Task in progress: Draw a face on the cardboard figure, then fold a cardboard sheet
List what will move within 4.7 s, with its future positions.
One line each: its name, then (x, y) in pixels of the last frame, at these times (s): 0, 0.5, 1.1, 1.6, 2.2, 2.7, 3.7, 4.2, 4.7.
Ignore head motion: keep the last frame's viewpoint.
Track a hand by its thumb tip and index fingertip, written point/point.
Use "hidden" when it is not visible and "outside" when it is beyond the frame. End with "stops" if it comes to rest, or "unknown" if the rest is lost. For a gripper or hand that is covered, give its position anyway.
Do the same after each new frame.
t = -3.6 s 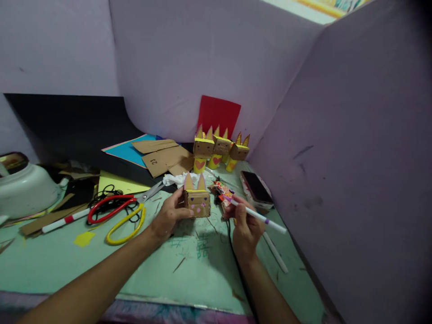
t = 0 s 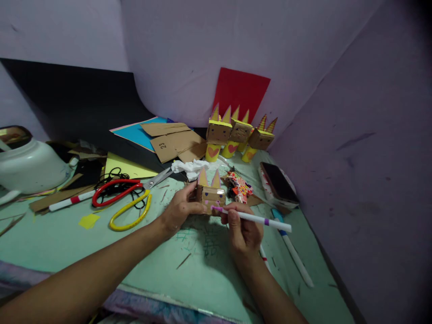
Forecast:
white marker with purple band: (254, 219) (262, 223) (252, 218) (251, 218) (250, 219) (249, 218) (296, 211) (261, 209) (258, 212)
right hand: (229, 212)/(223, 211) (235, 212)/(226, 210) (227, 211)/(219, 209) (228, 211)/(220, 208) (226, 211)/(218, 209) (226, 210)/(218, 208) (274, 197)/(261, 192) (242, 202)/(232, 203) (239, 205)/(230, 204)

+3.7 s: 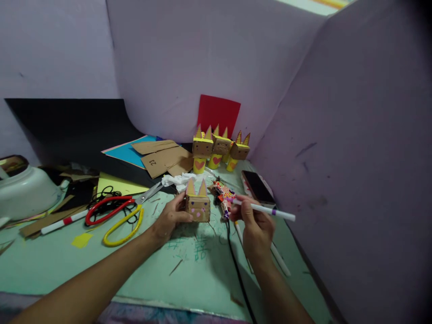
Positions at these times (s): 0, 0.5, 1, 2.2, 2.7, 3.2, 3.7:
white marker with purple band: (262, 209) (238, 211) (236, 214) (237, 215) (259, 220) (238, 223) (236, 222)
right hand: (245, 199)/(237, 196) (223, 207)/(216, 209) (220, 209)/(214, 210) (220, 210)/(214, 211) (241, 209)/(233, 204) (220, 215)/(213, 215) (218, 213)/(211, 214)

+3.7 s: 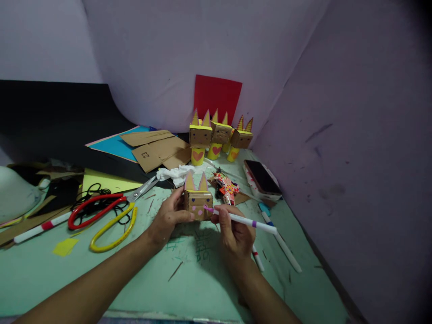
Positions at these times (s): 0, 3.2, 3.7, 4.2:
white marker with purple band: (242, 220) hidden (256, 236) (252, 248)
small white marker cap: hidden hidden (181, 224) (199, 222)
left hand: (196, 216)/(197, 186) (164, 194)/(163, 193) (185, 216)/(178, 228) (204, 210)/(196, 223)

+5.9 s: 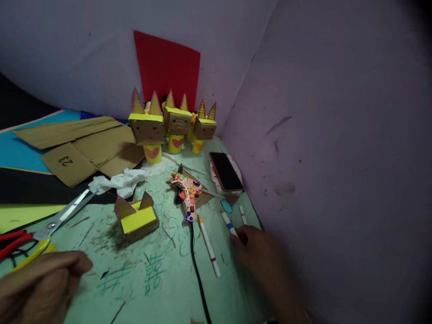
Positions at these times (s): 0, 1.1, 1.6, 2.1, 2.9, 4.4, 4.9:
cardboard figure head with pointed ears: (138, 221) (138, 221) (136, 215) (145, 229) (150, 224) (155, 226) (156, 226)
white marker with blue band: (232, 229) hidden (219, 216) (185, 222) (185, 242) (184, 255) (185, 255)

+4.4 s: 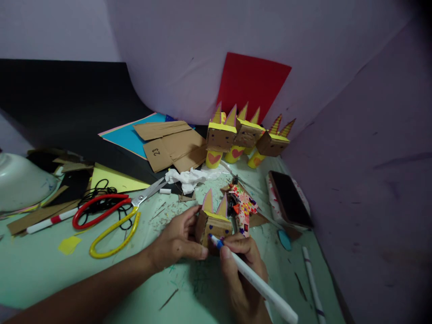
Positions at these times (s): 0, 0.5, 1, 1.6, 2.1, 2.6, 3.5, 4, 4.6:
white marker with blue band: (253, 278) (252, 278) (253, 279) (266, 284) (276, 284) (268, 282) (267, 284) (267, 283) (274, 290)
right hand: (224, 248)/(225, 253) (223, 248)/(224, 251) (224, 251)/(225, 256) (233, 252)/(233, 257) (242, 250)/(242, 257) (236, 247)/(236, 254) (236, 250)/(236, 253) (235, 249)/(235, 254) (240, 252)/(240, 255)

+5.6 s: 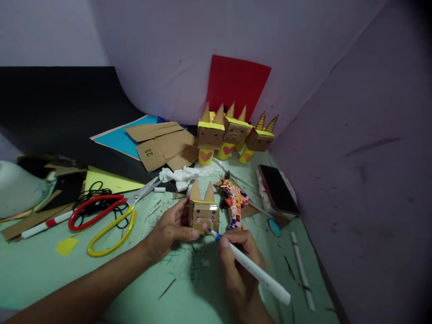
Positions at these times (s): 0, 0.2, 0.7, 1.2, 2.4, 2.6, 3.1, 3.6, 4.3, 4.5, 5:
white marker with blue band: (250, 266) (247, 268) (242, 269) (241, 269) (244, 264) (245, 263) (249, 262) (246, 263) (262, 260) (286, 257) (278, 261)
left hand: (199, 237)/(203, 199) (200, 235)/(202, 198) (201, 238)/(203, 199) (201, 238)/(203, 198) (201, 236)/(204, 199) (200, 238)/(204, 199) (201, 238)/(204, 199) (200, 239)/(202, 198) (199, 234)/(203, 198) (199, 233)/(201, 197) (201, 228)/(196, 193)
right hand: (222, 241)/(222, 247) (219, 242)/(220, 248) (216, 241)/(215, 245) (215, 241)/(215, 245) (218, 237)/(218, 244) (218, 237)/(218, 246) (220, 237)/(220, 246) (217, 238)/(217, 247) (232, 232)/(234, 233) (262, 231)/(260, 224) (286, 261)/(263, 237)

